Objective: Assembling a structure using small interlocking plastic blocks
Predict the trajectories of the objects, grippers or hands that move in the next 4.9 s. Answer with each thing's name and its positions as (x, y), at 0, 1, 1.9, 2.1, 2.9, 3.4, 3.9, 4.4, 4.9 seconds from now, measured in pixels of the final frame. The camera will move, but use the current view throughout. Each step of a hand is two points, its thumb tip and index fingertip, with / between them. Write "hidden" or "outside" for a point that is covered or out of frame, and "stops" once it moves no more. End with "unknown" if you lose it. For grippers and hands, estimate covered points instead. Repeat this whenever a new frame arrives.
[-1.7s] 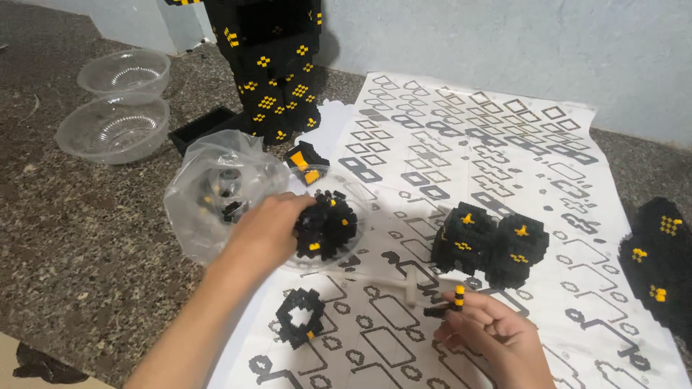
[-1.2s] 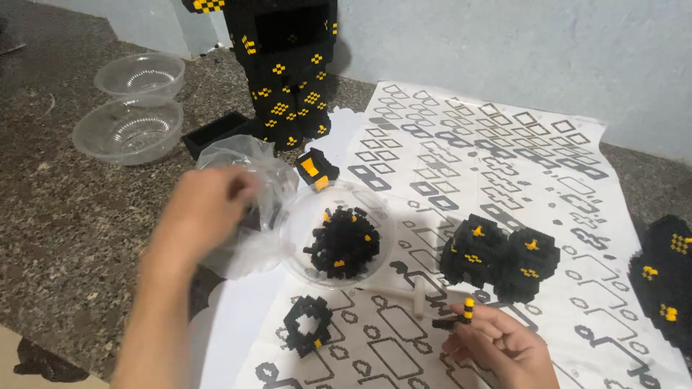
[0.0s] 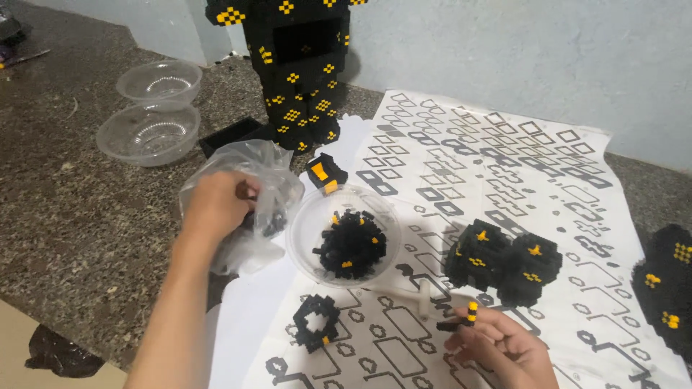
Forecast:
left hand: (238, 204)/(260, 194) (438, 320)/(449, 312) (446, 331)/(453, 317) (447, 331)/(451, 319) (446, 333)/(450, 325) (446, 334)/(449, 327) stops
right hand: (463, 330)/(452, 313) (452, 341)/(452, 312) (465, 332)/(450, 318) (463, 335)/(448, 315) (469, 344)/(469, 322) (470, 344)/(475, 322) (471, 342)/(473, 324) (471, 345)/(475, 323) (466, 347)/(470, 324)

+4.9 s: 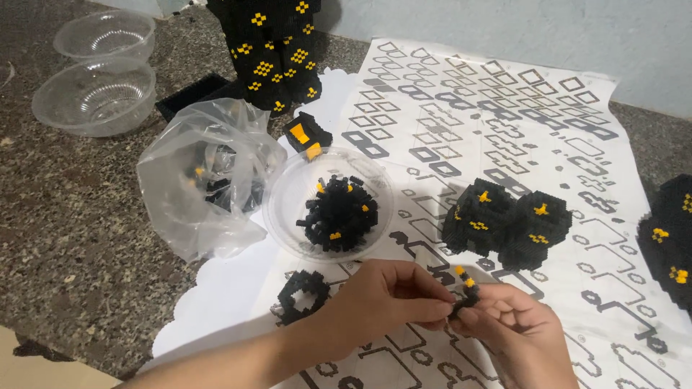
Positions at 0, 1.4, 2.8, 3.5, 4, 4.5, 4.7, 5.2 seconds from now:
small black and yellow striped block assembly: (467, 291) (468, 290) (447, 305) (432, 297) (450, 299) (455, 300) stops
left hand: (447, 309)/(448, 303) (450, 314)/(452, 303) (433, 322)/(443, 293) (415, 310)/(428, 292) (433, 321)/(442, 295) (438, 321)/(442, 301) (440, 317)/(440, 299) (437, 312)/(440, 295)
right hand: (468, 317)/(471, 292) (469, 316)/(467, 286) (453, 321)/(446, 286) (454, 317)/(447, 289) (454, 314)/(446, 285) (461, 312)/(457, 298) (464, 308)/(460, 297) (466, 307)/(463, 304)

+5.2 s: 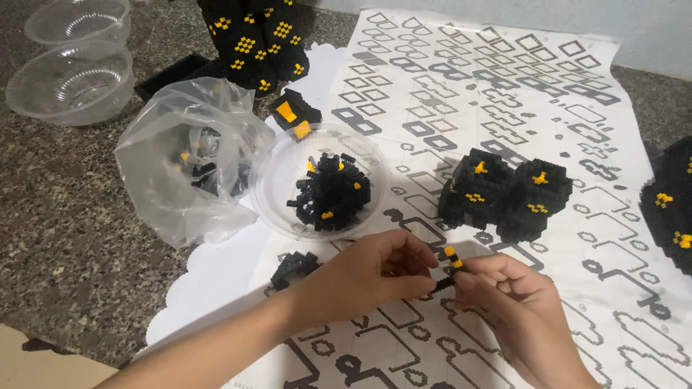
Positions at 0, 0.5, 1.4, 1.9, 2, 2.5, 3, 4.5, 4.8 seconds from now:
small black and yellow striped block assembly: (451, 269) (452, 265) (453, 268) (455, 274) (455, 274) (457, 277) (466, 282) (481, 296) (484, 299)
small white plastic mallet: hidden (427, 254) (457, 275) (441, 263) (447, 260) (432, 234) (409, 228) stops
left hand: (431, 284)/(434, 268) (409, 257)/(427, 248) (437, 279)/(463, 264) (417, 266)/(442, 249) (421, 266)/(447, 243) (374, 257)/(430, 234) (443, 290)/(448, 261) (453, 308)/(461, 298) (462, 319)/(461, 308)
right hand: (462, 280)/(460, 277) (469, 274)/(469, 251) (468, 279)/(455, 267) (468, 271)/(463, 255) (461, 283)/(462, 253) (455, 292)/(458, 258) (472, 291)/(462, 258) (489, 291)/(474, 260) (495, 291)/(481, 265)

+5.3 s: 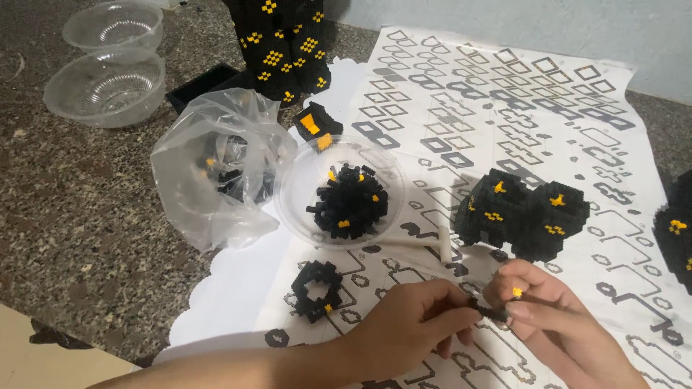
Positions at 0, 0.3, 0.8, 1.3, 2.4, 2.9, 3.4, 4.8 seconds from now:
small black and yellow striped block assembly: (501, 309) (497, 305) (494, 306) (495, 306) (490, 288) (484, 289) (484, 289) (534, 248)
left hand: (476, 315)/(470, 326) (476, 320)/(475, 316) (473, 315)/(467, 323) (477, 318)/(465, 332) (425, 245)/(430, 240) (358, 209)/(361, 189) (345, 212)/(342, 204) (332, 149)/(346, 136)
right hand: (513, 308)/(501, 276) (510, 302)/(498, 273) (505, 304)/(492, 274) (510, 301)/(491, 271) (509, 283)/(493, 283) (502, 284)/(489, 282) (503, 284)/(485, 282) (537, 261)/(532, 240)

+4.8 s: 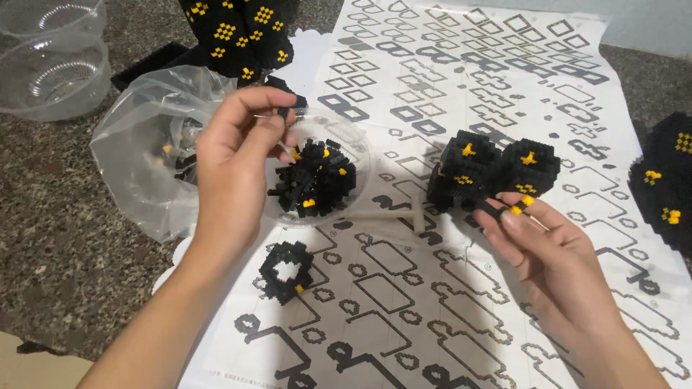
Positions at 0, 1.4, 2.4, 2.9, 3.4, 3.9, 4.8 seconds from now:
small black and yellow striped block assembly: (504, 210) (463, 232) (456, 253) stops
tiny black brick: (283, 112) hidden (427, 246) stops
left hand: (276, 118)/(291, 103) (420, 258)/(427, 247) (428, 259)/(431, 240) (425, 249)/(432, 233) (426, 250)/(435, 239) stops
right hand: (507, 222)/(502, 202) (473, 233)/(454, 223) (441, 267)/(432, 240) (442, 272)/(439, 250) stops

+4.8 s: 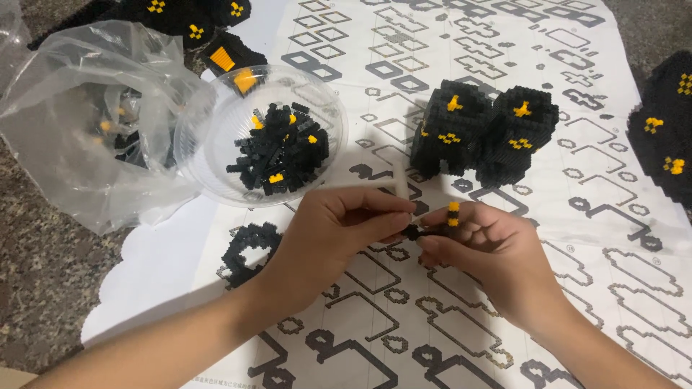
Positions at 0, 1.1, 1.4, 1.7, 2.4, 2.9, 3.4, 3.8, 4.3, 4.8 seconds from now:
small black and yellow striped block assembly: (437, 225) (436, 229) (437, 231) (438, 230) (427, 235) (426, 236) (424, 239) (422, 240) (426, 241) (416, 243)
small white plastic mallet: (384, 183) (384, 183) (384, 183) (384, 183) (384, 183) (396, 183) (397, 205) (411, 208) (418, 213) (418, 219)
tiny black brick: (412, 217) (413, 224) (411, 224) (409, 224) (405, 224) (406, 225) (403, 230) stops
left hand: (406, 222)/(413, 207) (409, 225)/(414, 216) (404, 227)/(411, 227) (405, 221)/(407, 224) (395, 216)/(408, 202) (381, 210)/(395, 181) (352, 220)/(396, 189) (404, 209)/(410, 202) (402, 220)/(405, 216) (399, 227)/(407, 222)
right hand: (426, 244)/(423, 221) (421, 248)/(417, 207) (421, 252)/(424, 205) (421, 248)/(424, 206) (422, 257)/(429, 223) (424, 256)/(428, 220) (420, 257)/(426, 223) (418, 259)/(427, 220) (418, 259)/(427, 231) (418, 260)/(428, 249)

